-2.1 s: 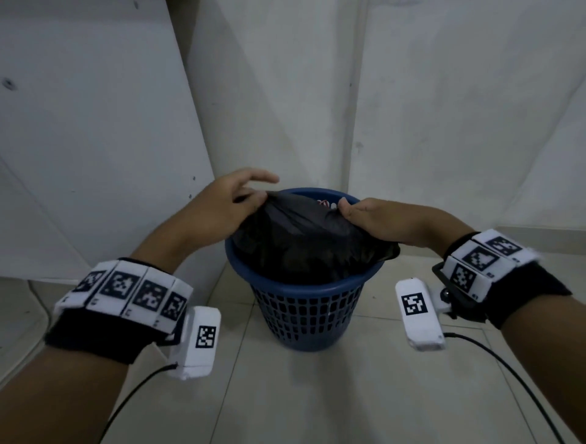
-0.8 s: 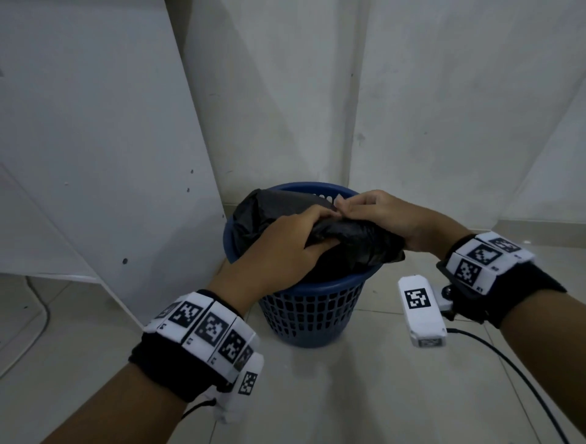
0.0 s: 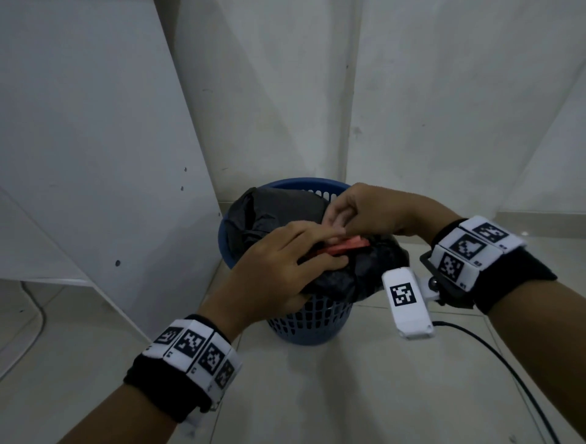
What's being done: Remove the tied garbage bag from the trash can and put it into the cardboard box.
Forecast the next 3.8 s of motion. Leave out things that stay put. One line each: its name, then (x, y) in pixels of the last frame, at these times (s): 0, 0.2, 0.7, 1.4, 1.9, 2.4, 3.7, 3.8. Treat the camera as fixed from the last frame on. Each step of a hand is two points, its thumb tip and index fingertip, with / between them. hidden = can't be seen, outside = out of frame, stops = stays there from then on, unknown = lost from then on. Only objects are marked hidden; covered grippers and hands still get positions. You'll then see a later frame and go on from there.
filled black garbage bag: (307, 229) (307, 223) (313, 233) (297, 234) (300, 236) (299, 236) (315, 243) (316, 246)
left hand: (312, 270)/(337, 256) (327, 262)/(338, 250) (327, 244)/(332, 237) (261, 229)/(253, 237) (313, 247)/(312, 219) (304, 254)/(298, 257) (324, 264)/(307, 223) (317, 258)/(300, 241)
right hand: (339, 238)/(324, 235) (336, 249)/(320, 254) (344, 162)/(330, 239) (335, 232)/(331, 236) (315, 228)/(316, 234) (326, 247)/(332, 258) (378, 221)/(375, 236) (381, 221)/(377, 234)

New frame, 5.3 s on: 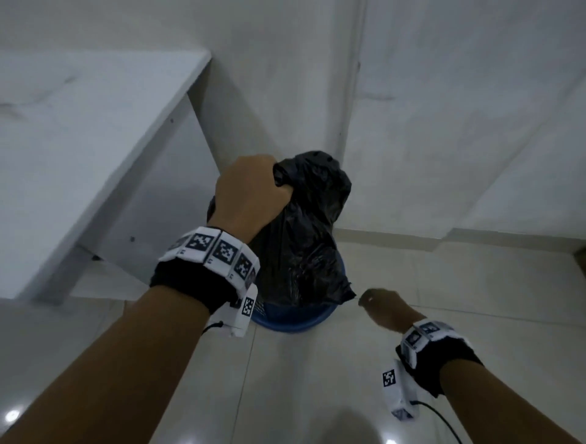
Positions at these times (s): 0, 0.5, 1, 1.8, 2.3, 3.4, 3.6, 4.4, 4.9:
filled black garbage bag: (298, 233) (234, 350) outside outside outside outside outside outside outside
left hand: (285, 177)/(267, 188) (107, 218)/(89, 248) unknown
right hand: (367, 300)/(363, 305) outside outside outside outside outside outside unknown

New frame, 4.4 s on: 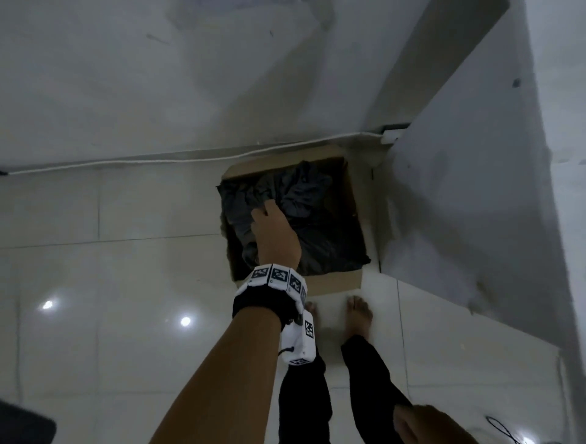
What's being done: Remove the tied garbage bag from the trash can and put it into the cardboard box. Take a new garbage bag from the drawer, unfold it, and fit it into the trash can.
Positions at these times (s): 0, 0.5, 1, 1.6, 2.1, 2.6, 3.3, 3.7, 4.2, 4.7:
left hand: (282, 228)/(271, 202) (294, 242)/(293, 216) (329, 324)/(326, 307) outside outside outside outside outside outside outside

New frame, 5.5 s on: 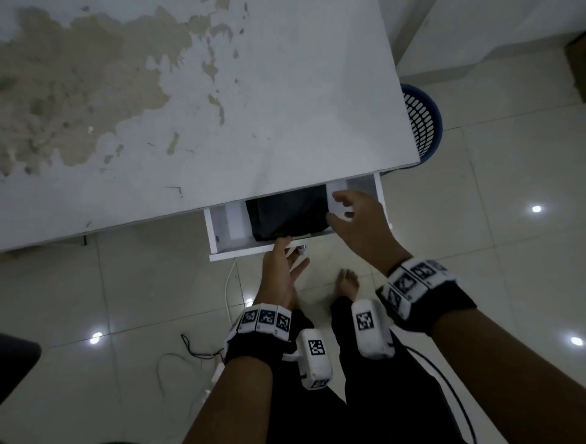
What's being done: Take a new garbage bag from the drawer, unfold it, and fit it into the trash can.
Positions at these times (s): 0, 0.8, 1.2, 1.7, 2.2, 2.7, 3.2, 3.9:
new black garbage bag: (287, 213) (281, 216) (337, 217) (380, 116) (380, 120) (393, 143) (492, 152) outside
white desk drawer: (297, 224) (300, 228) (291, 230) (299, 213) (294, 196) stops
left hand: (291, 239)/(296, 238) (284, 254)/(289, 254) (268, 259)/(286, 246) (275, 238)/(289, 219) (274, 211)/(281, 191) (280, 212)/(289, 207) (443, 144)/(448, 153) outside
right hand: (325, 216)/(334, 197) (298, 219)/(310, 220) (364, 221)/(351, 191) (415, 146)/(408, 97) (412, 148)/(410, 103) (424, 170)/(422, 121) (538, 203)/(524, 124) outside

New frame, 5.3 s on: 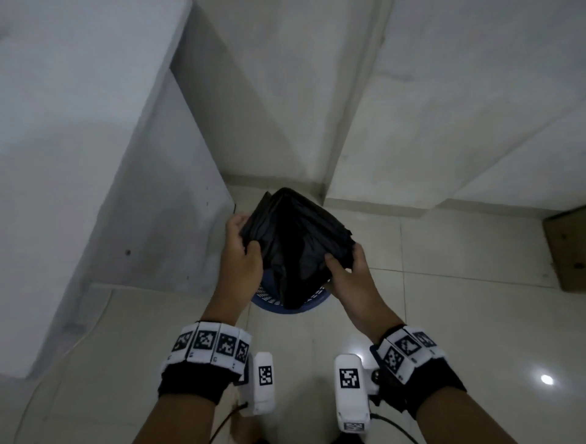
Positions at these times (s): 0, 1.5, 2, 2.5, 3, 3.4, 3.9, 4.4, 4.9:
new black garbage bag: (296, 245) (294, 261) (300, 257) (297, 263) (290, 276) (285, 272) (285, 275) (301, 265) (299, 272)
left hand: (249, 243)/(254, 213) (281, 242)/(269, 235) (264, 231)/(270, 225) (254, 236)/(266, 231) (266, 250)/(264, 253) (271, 248)/(269, 243) (281, 259)/(285, 245) (272, 242)/(267, 233) (293, 274)/(300, 264)
right hand: (329, 254)/(335, 239) (323, 225)/(322, 225) (333, 224)/(329, 221) (333, 230)/(325, 231) (316, 278)/(316, 263) (321, 273)/(314, 278) (292, 245)/(288, 236) (316, 228)/(308, 230) (313, 251)/(320, 222)

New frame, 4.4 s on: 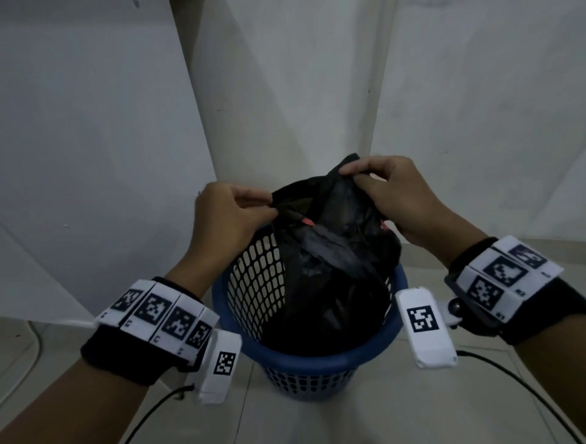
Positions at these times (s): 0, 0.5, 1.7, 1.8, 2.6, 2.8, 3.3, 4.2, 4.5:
new black garbage bag: (331, 256) (330, 265) (315, 259) (324, 264) (322, 303) (319, 303) (306, 293) stops
left hand: (279, 208)/(272, 193) (318, 264)/(331, 241) (280, 230)/(273, 216) (281, 247)/(269, 240) (252, 407)/(252, 405) (231, 321)/(225, 336) (238, 288)/(229, 257) (223, 258)/(239, 229) (248, 234)/(239, 229)
right hand: (354, 176)/(341, 173) (353, 206)/(359, 176) (401, 245)/(386, 240) (418, 257)/(384, 252) (424, 361)/(415, 358) (418, 325)/(423, 323) (391, 256)/(381, 251) (367, 239)/(355, 237) (358, 232)/(355, 228)

